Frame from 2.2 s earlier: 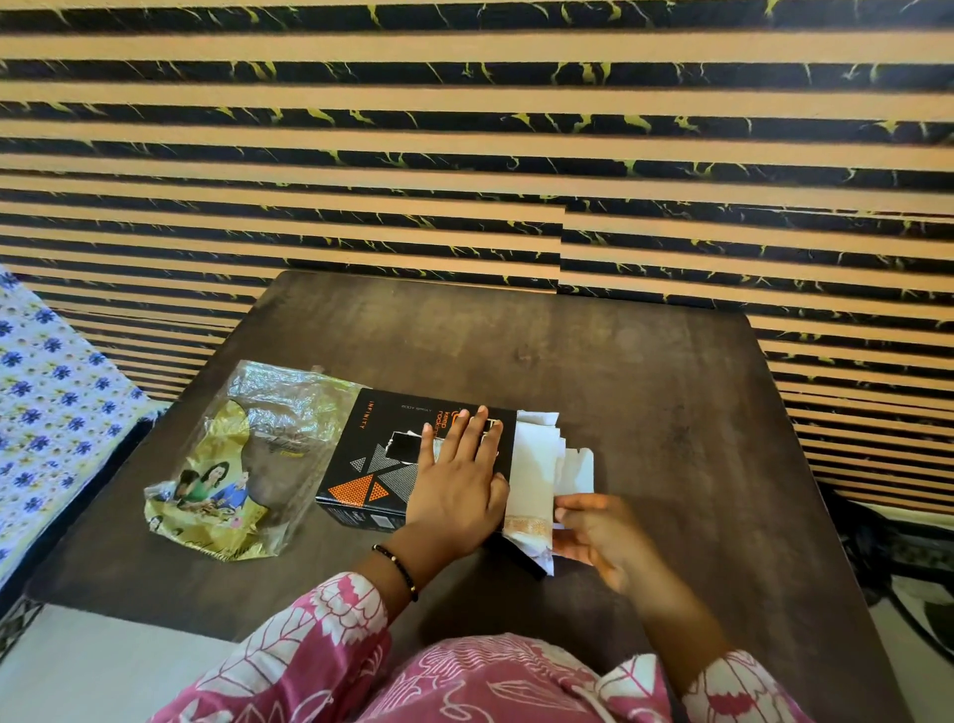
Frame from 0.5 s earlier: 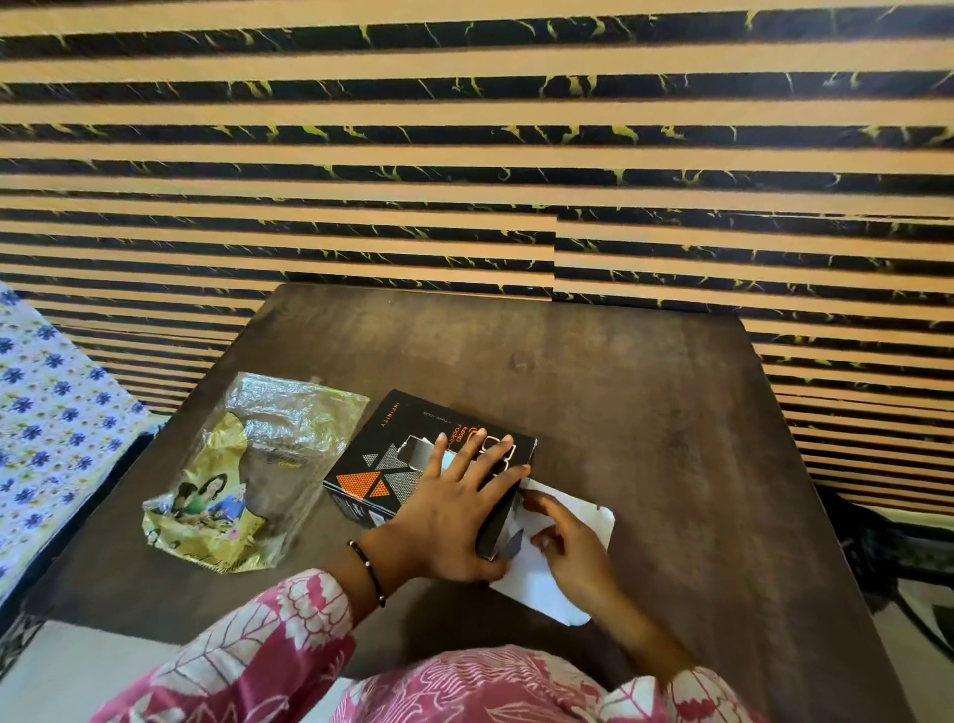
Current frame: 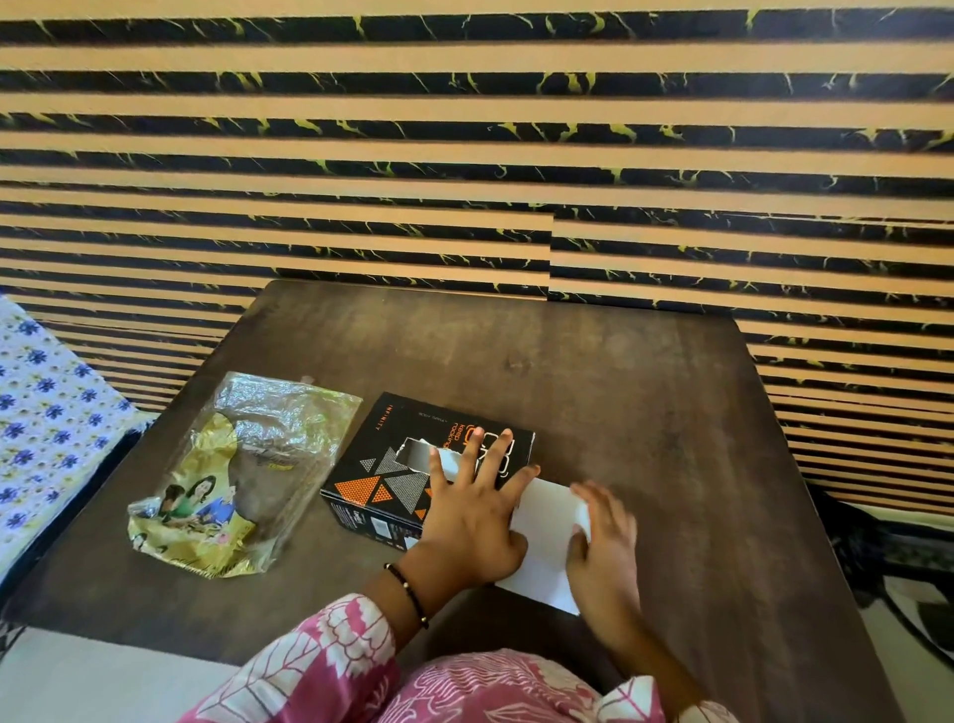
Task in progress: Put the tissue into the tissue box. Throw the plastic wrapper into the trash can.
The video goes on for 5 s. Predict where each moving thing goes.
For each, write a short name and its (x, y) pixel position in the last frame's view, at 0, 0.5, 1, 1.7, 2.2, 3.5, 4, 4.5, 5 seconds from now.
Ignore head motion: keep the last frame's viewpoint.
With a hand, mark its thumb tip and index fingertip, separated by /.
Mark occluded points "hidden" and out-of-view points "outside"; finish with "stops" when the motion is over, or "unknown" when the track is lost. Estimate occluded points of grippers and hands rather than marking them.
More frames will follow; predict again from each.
black and orange tissue box: (429, 471) (427, 473) (426, 474) (423, 475) (424, 475) (463, 322) (470, 288) (466, 299) (466, 299)
clear and yellow plastic wrapper: (243, 474) (243, 474) (243, 474) (243, 474) (243, 474) (243, 474) (243, 474) (243, 474) (311, 476)
left hand: (521, 525)/(535, 457) (520, 522)/(533, 460) (527, 506)/(517, 441) (522, 491)/(518, 437) (532, 482)/(518, 435) (448, 313)/(454, 293) (458, 278)/(460, 260) (396, 364)/(379, 355) (364, 493)/(352, 471)
right hand: (579, 531)/(574, 489) (581, 511)/(572, 474) (534, 503)/(563, 456) (515, 491)/(512, 462) (517, 504)/(490, 497) (468, 316)/(500, 289) (476, 281)/(501, 255) (454, 388)/(466, 348) (454, 494)/(479, 452)

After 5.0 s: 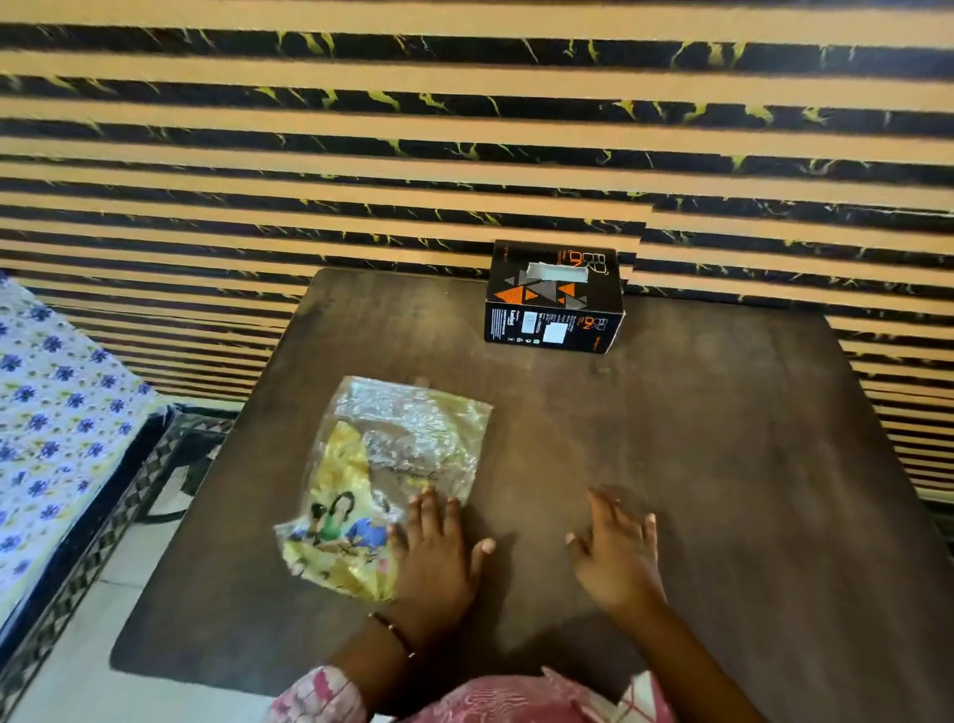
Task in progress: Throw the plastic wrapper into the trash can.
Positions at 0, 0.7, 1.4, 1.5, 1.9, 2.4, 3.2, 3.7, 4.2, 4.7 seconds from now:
clear and yellow plastic wrapper: (385, 484) (502, 458) (508, 484) (511, 483) (508, 483) (522, 475) outside outside outside outside
left hand: (496, 535)/(453, 495) (531, 562)/(463, 485) (530, 536)/(514, 485) (529, 532)/(520, 474) (484, 538)/(508, 528) (520, 546)/(474, 439) outside outside outside outside
right hand: (572, 523)/(591, 475) (542, 556)/(511, 521) (525, 549)/(518, 504) (524, 542)/(516, 505) (503, 555)/(499, 484) (520, 570)/(529, 510) outside outside outside outside

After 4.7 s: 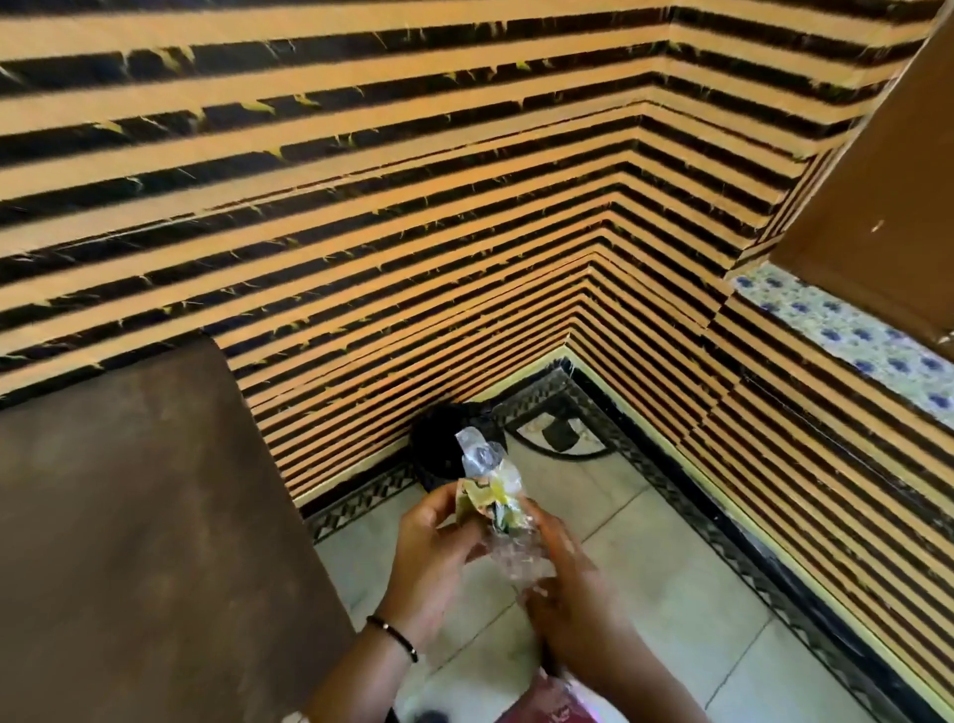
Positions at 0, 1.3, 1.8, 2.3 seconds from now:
clear and yellow plastic wrapper: (496, 504) (501, 379) (459, 425) (433, 453)
left hand: (499, 521)/(499, 493) (454, 399)/(448, 420) (448, 465)/(426, 451) (450, 474)/(428, 461)
right hand: (520, 588)/(511, 497) (513, 377)/(506, 366) unknown

